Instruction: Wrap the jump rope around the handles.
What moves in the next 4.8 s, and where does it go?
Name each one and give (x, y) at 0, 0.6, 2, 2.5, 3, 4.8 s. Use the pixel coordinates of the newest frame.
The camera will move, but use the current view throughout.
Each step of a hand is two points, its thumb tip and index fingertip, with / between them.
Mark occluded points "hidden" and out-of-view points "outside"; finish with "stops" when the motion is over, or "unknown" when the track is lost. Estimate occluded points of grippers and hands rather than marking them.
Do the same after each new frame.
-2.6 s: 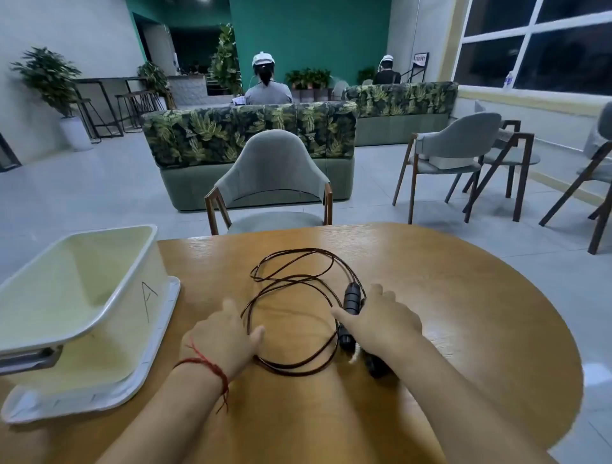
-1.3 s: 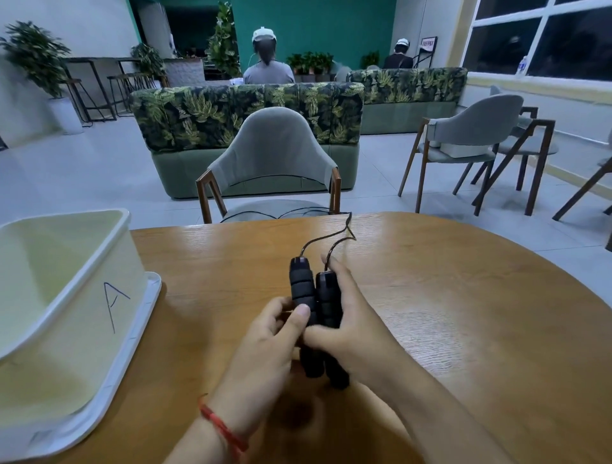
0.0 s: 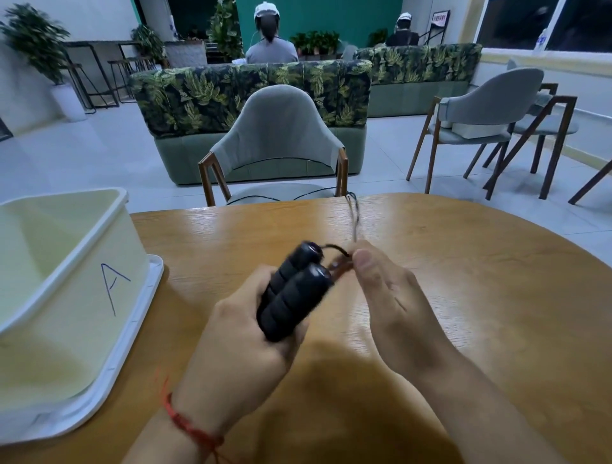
black jump rope: (294, 292) (229, 283) (351, 345) (259, 288) (241, 285) (333, 313)
left hand: (301, 322)/(293, 302) (257, 261)/(257, 261) (311, 334)/(336, 263) unknown
right hand: (357, 253)/(334, 282) (298, 310)/(329, 342) (317, 308)/(330, 317) (277, 323)/(305, 345) (286, 322)/(296, 333) (311, 321)/(328, 322)

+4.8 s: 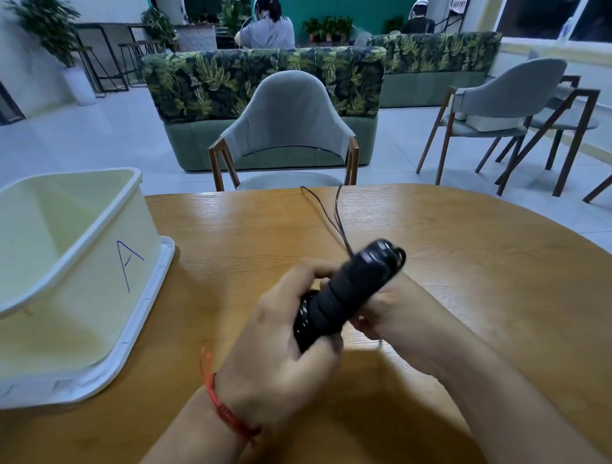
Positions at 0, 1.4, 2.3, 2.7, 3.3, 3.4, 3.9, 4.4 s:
black jump rope: (342, 297) (382, 364) (240, 250) (259, 250) (339, 339) (350, 356) (332, 290) (277, 246)
left hand: (338, 319)/(343, 288) (372, 360)/(394, 324) (245, 232)/(264, 241) (275, 249)/(270, 263) (373, 351)/(341, 330) (374, 378)/(359, 340) (332, 300)/(333, 278) (286, 251)/(283, 252)
right hand: (320, 303)/(337, 304) (342, 305)/(360, 305) (328, 294)/(328, 307) (328, 285)/(346, 311) (328, 317)/(355, 321) (336, 328)/(359, 322) (341, 282)/(359, 296) (346, 276)/(331, 294)

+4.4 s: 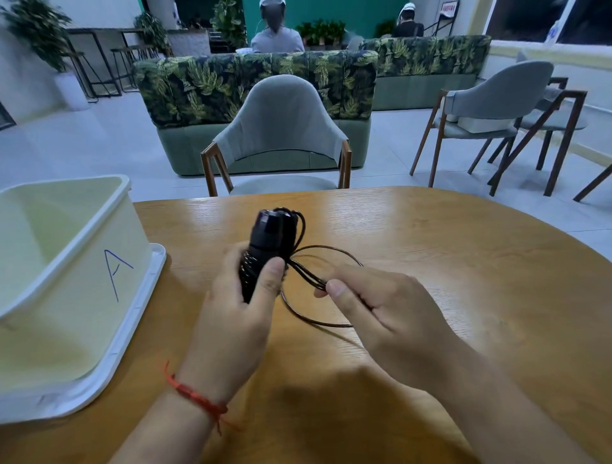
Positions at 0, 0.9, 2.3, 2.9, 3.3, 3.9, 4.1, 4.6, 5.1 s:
black jump rope: (266, 254) (347, 373) (317, 332) (328, 321) (286, 275) (267, 260) (289, 264) (287, 273) (268, 256)
left hand: (275, 258)/(273, 259) (355, 387)/(366, 349) (352, 347)/(313, 335) (354, 350)/(332, 302) (279, 249)/(289, 255) (269, 264)/(269, 237) (279, 288)/(281, 230) (324, 296)/(265, 236) (278, 279)/(240, 218)
right hand: (336, 282)/(322, 300) (328, 321)/(362, 322) (316, 343)/(342, 343) (322, 293)/(345, 309) (324, 287)/(300, 278) (295, 322)/(282, 250) (288, 304)/(298, 240) (293, 302)/(301, 243) (307, 255)/(314, 229)

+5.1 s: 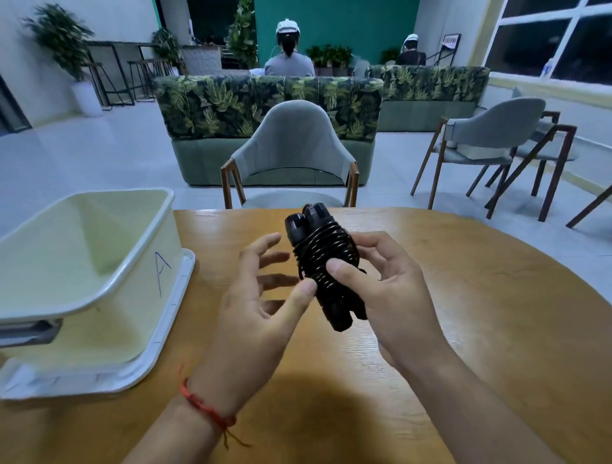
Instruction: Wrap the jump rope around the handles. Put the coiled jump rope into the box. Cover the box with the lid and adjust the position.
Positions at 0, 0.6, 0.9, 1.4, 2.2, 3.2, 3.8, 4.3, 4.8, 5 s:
black jump rope: (325, 260) outside (2, 222) (78, 290) (261, 279) (261, 279) (261, 279) (261, 279) hidden hidden
cream plastic box marked A: (88, 277) (88, 277) (88, 277) (88, 277) (125, 247) (309, 281) (315, 307) stops
white box lid with gray handle: (110, 368) (110, 368) (110, 368) (110, 368) (110, 368) (104, 311) (263, 182) (313, 188) (305, 244) (306, 244)
left hand: (314, 281)/(284, 232) outside/(22, 203) outside outside outside/(20, 194) (139, 336)/(146, 325) (101, 180)/(66, 128) (194, 171)/(212, 173) (209, 240)/(230, 253) (220, 229)/(231, 224)
right hand: (334, 264)/(341, 243) (90, 189)/(82, 150) (60, 221)/(66, 202) (126, 258)/(135, 266) (210, 227)/(214, 226) (347, 282)/(358, 277) (403, 183)/(435, 115) (430, 184)/(427, 165) (377, 225)/(396, 229) (382, 230)/(398, 233)

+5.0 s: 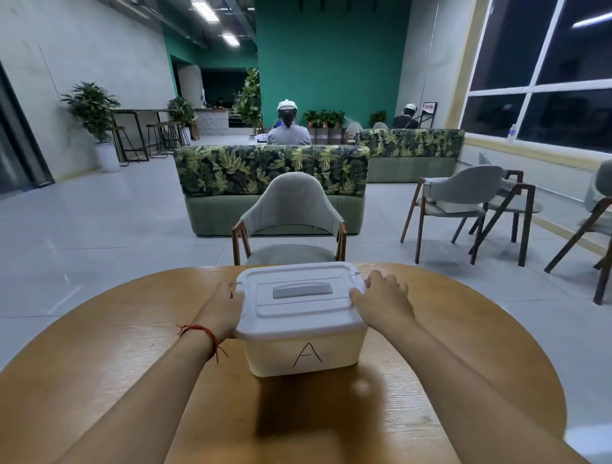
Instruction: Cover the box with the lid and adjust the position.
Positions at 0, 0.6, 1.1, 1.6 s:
cream plastic box marked A: (303, 342) (303, 341) (298, 344) (303, 370)
left hand: (240, 289)/(247, 284) (249, 284)/(254, 279) (285, 306)/(266, 297) (318, 324)/(297, 311)
right hand: (353, 287)/(367, 289) (354, 288)/(369, 271) (346, 318)/(352, 320) (341, 306)/(337, 304)

